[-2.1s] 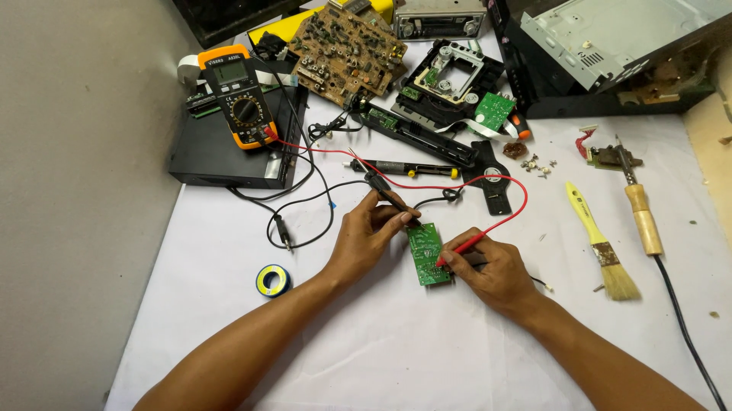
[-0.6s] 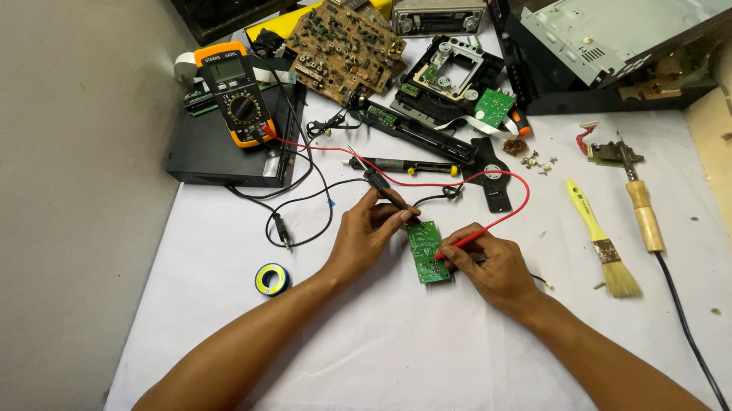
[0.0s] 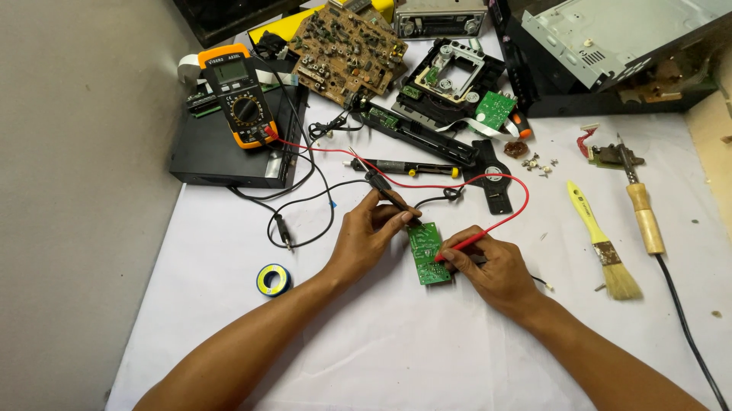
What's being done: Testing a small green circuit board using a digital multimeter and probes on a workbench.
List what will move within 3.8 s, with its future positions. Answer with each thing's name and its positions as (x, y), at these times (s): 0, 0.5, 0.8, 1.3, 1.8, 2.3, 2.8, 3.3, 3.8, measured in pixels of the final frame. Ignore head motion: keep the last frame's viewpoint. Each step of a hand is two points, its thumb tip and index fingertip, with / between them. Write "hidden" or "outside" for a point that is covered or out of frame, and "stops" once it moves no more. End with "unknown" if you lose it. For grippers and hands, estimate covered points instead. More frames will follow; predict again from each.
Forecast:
small green circuit board: (429, 253) (429, 253) (429, 253) (429, 253) (429, 253) (430, 255) (438, 228) (450, 216) (449, 216)
red multimeter probe: (460, 247) (459, 249) (461, 247) (461, 247) (464, 243) (442, 274) (494, 233) (504, 219) (503, 218)
left hand: (413, 215)/(407, 204) (414, 214)/(407, 204) (413, 215)/(407, 204) (413, 215)/(407, 205) (414, 215)/(408, 204) (397, 205)/(394, 192) (391, 198)/(388, 186) stops
right hand: (444, 250)/(446, 251) (442, 253)/(444, 252) (444, 250)/(446, 251) (444, 252)/(446, 252) (452, 245)/(452, 250) (429, 287)/(429, 257) (473, 230)/(457, 223) (488, 217)/(473, 221) (486, 218)/(474, 222)

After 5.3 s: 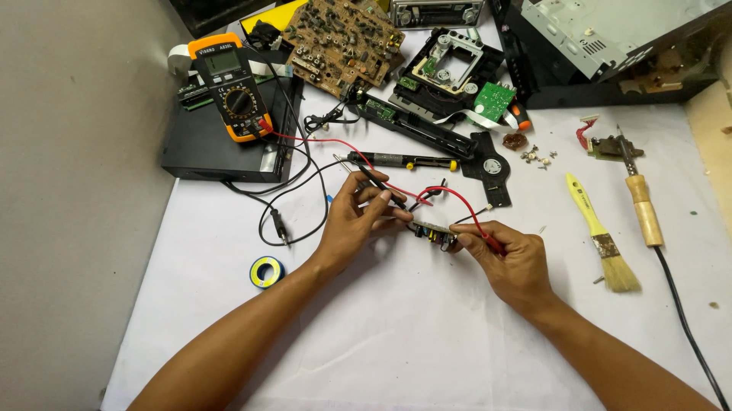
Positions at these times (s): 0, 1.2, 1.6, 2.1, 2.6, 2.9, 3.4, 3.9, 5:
small green circuit board: (433, 233) (414, 236) stops
red multimeter probe: (491, 241) (494, 230) (512, 221) (486, 218) (479, 222) (474, 226) (466, 240) stops
black multimeter probe: (382, 186) (377, 184) (379, 208) (381, 215) stops
left hand: (388, 193)/(386, 179) (385, 190)/(380, 177) (394, 224)/(388, 209) (397, 241)/(393, 219) (399, 245)/(394, 223) stops
right hand: (463, 237)/(455, 232) (476, 225)/(449, 227) (525, 195)/(484, 219) (487, 211)/(467, 213) (476, 216)/(459, 219) (469, 221)/(455, 224) (445, 241)/(443, 240) (444, 241)/(441, 243) (443, 244)/(438, 243)

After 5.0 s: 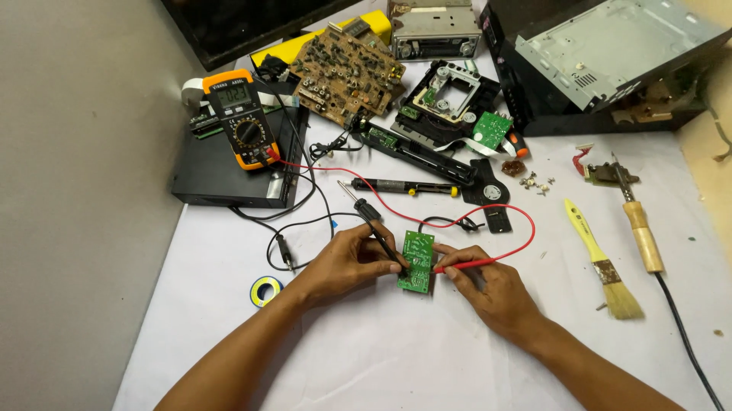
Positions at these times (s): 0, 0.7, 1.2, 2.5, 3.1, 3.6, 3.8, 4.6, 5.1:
left hand: (403, 271)/(396, 253) (398, 268)/(392, 253) (396, 269)/(391, 252) (402, 267)/(394, 252) (403, 269)/(397, 252) (402, 269)/(396, 252) (403, 268)/(396, 253) (401, 263)/(394, 248) (406, 255)/(399, 239)
right hand: (445, 270)/(440, 269) (451, 274)/(441, 269) (451, 275)/(441, 270) (452, 275)/(441, 267) (447, 267)/(444, 269) (446, 268)/(443, 269) (447, 268)/(443, 270) (450, 270)/(439, 267) (442, 254)/(438, 251)

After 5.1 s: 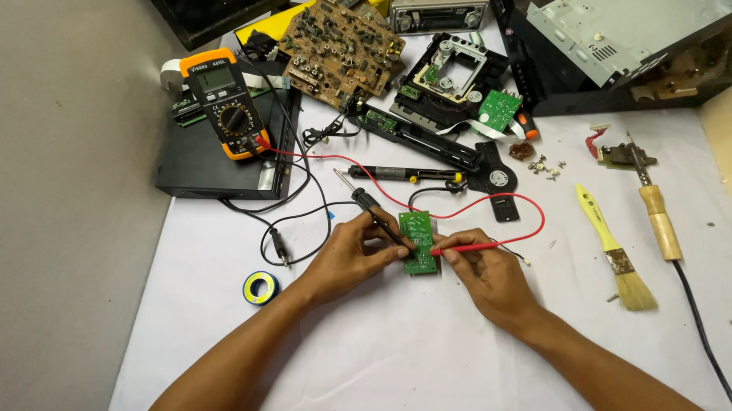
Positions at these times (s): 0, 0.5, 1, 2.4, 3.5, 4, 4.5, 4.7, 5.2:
small green circuit board: (417, 242) (421, 211) stops
red multimeter probe: (464, 248) (468, 203) (469, 206) (467, 209) stops
black multimeter probe: (390, 232) (390, 193) (388, 197) stops
left hand: (408, 251)/(401, 234) (410, 210)/(399, 194) (409, 215)/(399, 197) (407, 220)/(399, 198) stops
right hand: (446, 249)/(442, 246) (453, 204)/(452, 202) (454, 205)/(452, 204) (452, 211)/(449, 209) (453, 211)/(449, 210) (457, 208)/(453, 207) (454, 211)/(451, 211) stops

